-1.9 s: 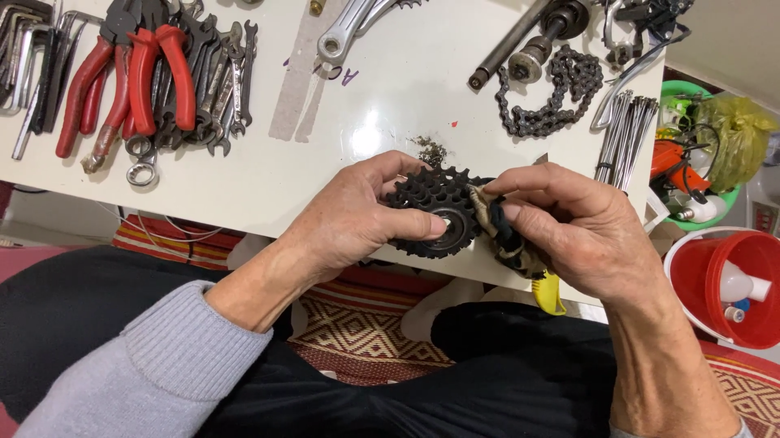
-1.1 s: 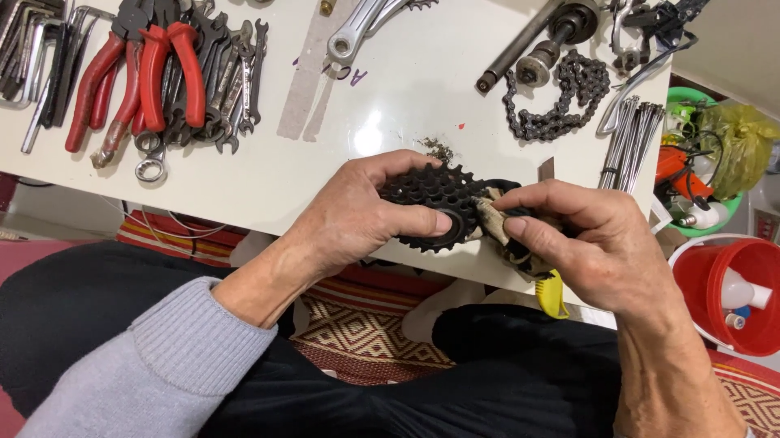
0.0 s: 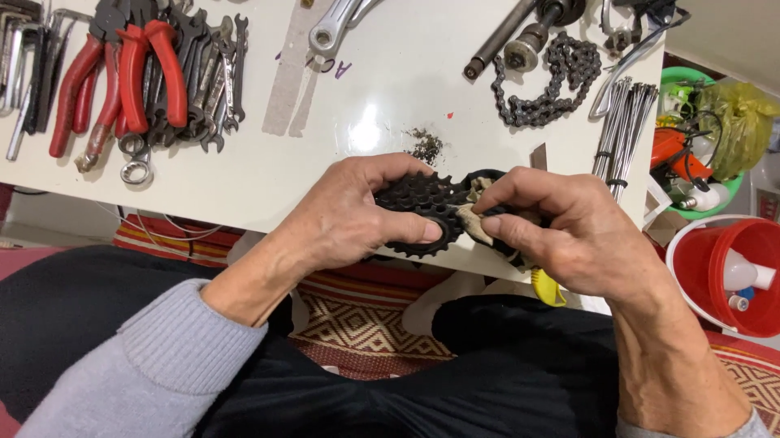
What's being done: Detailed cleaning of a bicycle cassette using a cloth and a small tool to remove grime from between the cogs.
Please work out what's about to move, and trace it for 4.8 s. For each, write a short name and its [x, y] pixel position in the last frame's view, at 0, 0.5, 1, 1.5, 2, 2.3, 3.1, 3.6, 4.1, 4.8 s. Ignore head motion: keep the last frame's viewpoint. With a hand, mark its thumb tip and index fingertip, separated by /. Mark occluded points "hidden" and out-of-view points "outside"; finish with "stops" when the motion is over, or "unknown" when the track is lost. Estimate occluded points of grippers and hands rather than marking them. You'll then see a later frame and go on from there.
beige and black cloth wrapped around a small tool: [490, 217] [500, 227] [486, 216] [484, 219] [504, 237] [495, 224] [487, 221] [482, 218] stops
left hand: [430, 239]/[439, 191] [433, 235]/[431, 188] [431, 250]/[445, 204] [428, 256]/[441, 210] [433, 234]/[442, 181] [431, 238]/[442, 187] [433, 242]/[443, 186] [430, 243]/[437, 190] [434, 249]/[448, 200] [431, 244]/[441, 194]
right hand: [490, 229]/[478, 217] [511, 225]/[501, 211] [502, 243]/[480, 224] [495, 247]/[476, 232] [509, 216]/[505, 193] [499, 228]/[489, 213] [492, 222]/[486, 205] [491, 228]/[478, 210] [493, 237]/[473, 217] [494, 231]/[482, 217]

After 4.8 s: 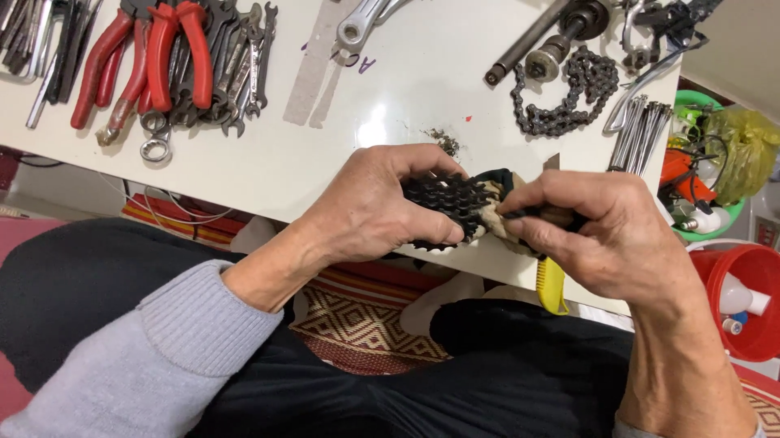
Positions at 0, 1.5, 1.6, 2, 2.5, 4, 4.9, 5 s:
black bicycle cassette: [444, 208] [442, 199] [441, 196] [442, 205] [443, 191] [436, 193] [433, 202] [436, 200]
beige and black cloth wrapped around a small tool: [502, 211] [516, 215] [518, 219] [510, 233] [517, 237] [516, 239] [501, 212] [500, 213]
left hand: [452, 239]/[465, 189] [447, 226]/[453, 174] [449, 224]/[452, 172] [453, 223]/[464, 176] [437, 188]/[439, 165] [444, 198]/[439, 166] [447, 213]/[453, 176] [450, 212]/[455, 173]
right hand: [514, 230]/[503, 216] [537, 218]/[532, 195] [529, 219]/[510, 171] [513, 221]/[491, 194] [525, 207]/[500, 184] [504, 215]/[492, 200] [505, 228]/[493, 219] [507, 222]/[500, 210]

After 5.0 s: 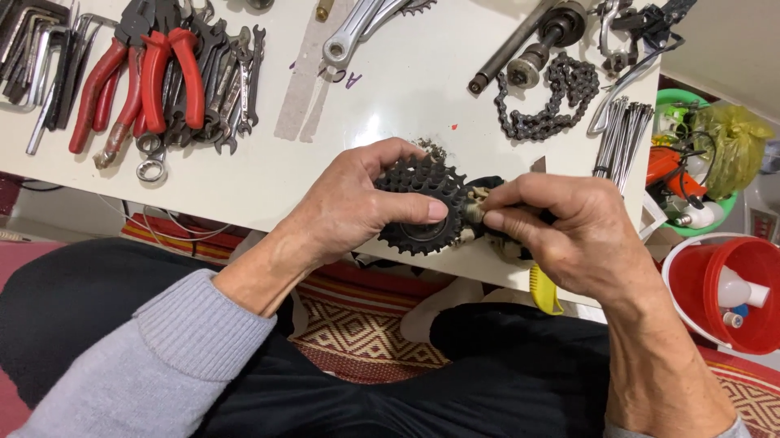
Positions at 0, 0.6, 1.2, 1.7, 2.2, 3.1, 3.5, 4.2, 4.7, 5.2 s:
beige and black cloth wrapped around a small tool: [486, 214] [492, 215] [510, 221] [498, 214] [490, 215] [485, 213] [493, 218] [482, 208] [482, 203] [488, 207]
left hand: [435, 216]/[439, 177] [437, 213]/[439, 174] [428, 201]/[432, 165] [437, 216]/[440, 178] [436, 211]/[438, 172] [435, 208]/[437, 167] [435, 202]/[436, 166] [441, 223]/[444, 183] [442, 236]/[448, 197] [444, 226]/[447, 185]
right hand: [493, 223]/[486, 212] [495, 216]/[488, 206] [516, 208]/[513, 191] [497, 197]/[494, 187] [483, 203]/[481, 196] [491, 219]/[485, 210] [491, 199]/[489, 187] [492, 217]/[487, 207] [490, 221]/[486, 209] [498, 222]/[493, 212]

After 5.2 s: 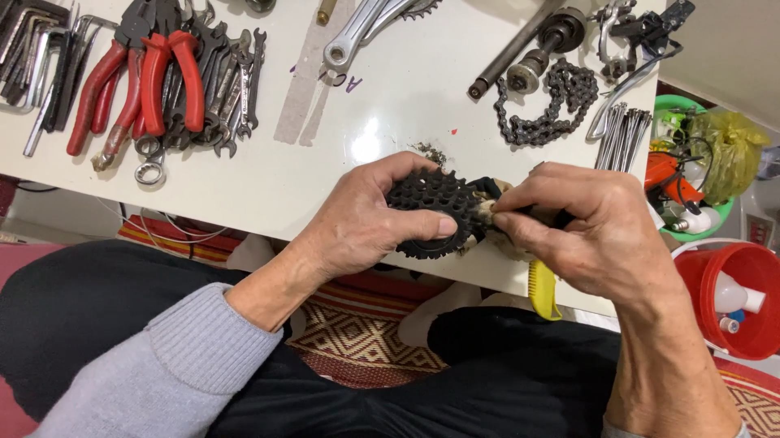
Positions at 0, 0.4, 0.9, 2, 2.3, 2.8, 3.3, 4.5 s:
beige and black cloth wrapped around a small tool: [490, 212] [495, 218] [487, 215] [483, 209] [502, 219] [481, 207] [480, 206] [504, 223]
left hand: [446, 231]/[449, 189] [443, 229]/[436, 177] [437, 228]/[440, 175] [440, 241]/[452, 188] [435, 221]/[429, 168] [444, 232]/[442, 190] [444, 250]/[450, 207] [450, 233]/[455, 186]
right hand: [500, 227]/[495, 217] [500, 217]/[498, 203] [493, 219]/[488, 205] [491, 236]/[483, 228] [515, 210]/[511, 195] [490, 215]/[490, 203] [487, 231]/[488, 224] [503, 196]/[500, 187]

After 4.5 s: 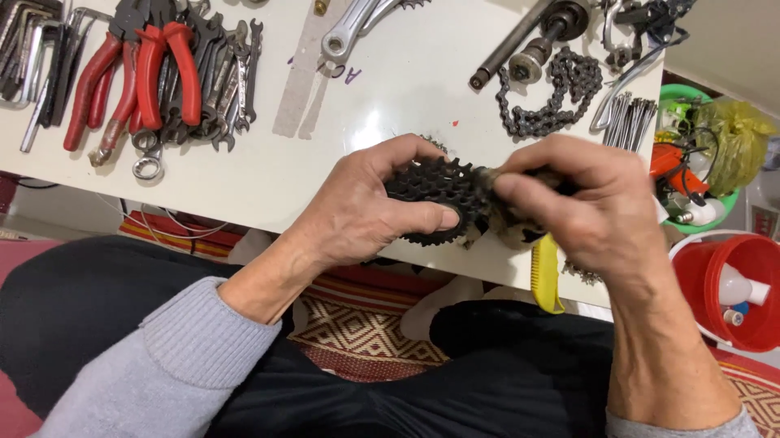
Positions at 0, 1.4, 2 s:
beige and black cloth wrapped around a small tool: [505, 213] [487, 197] [484, 200]
left hand: [449, 224]/[454, 175] [439, 212]/[441, 154] [436, 210]/[440, 155]
right hand: [503, 185]/[501, 176] [493, 202]/[485, 190] [485, 198]/[478, 188]

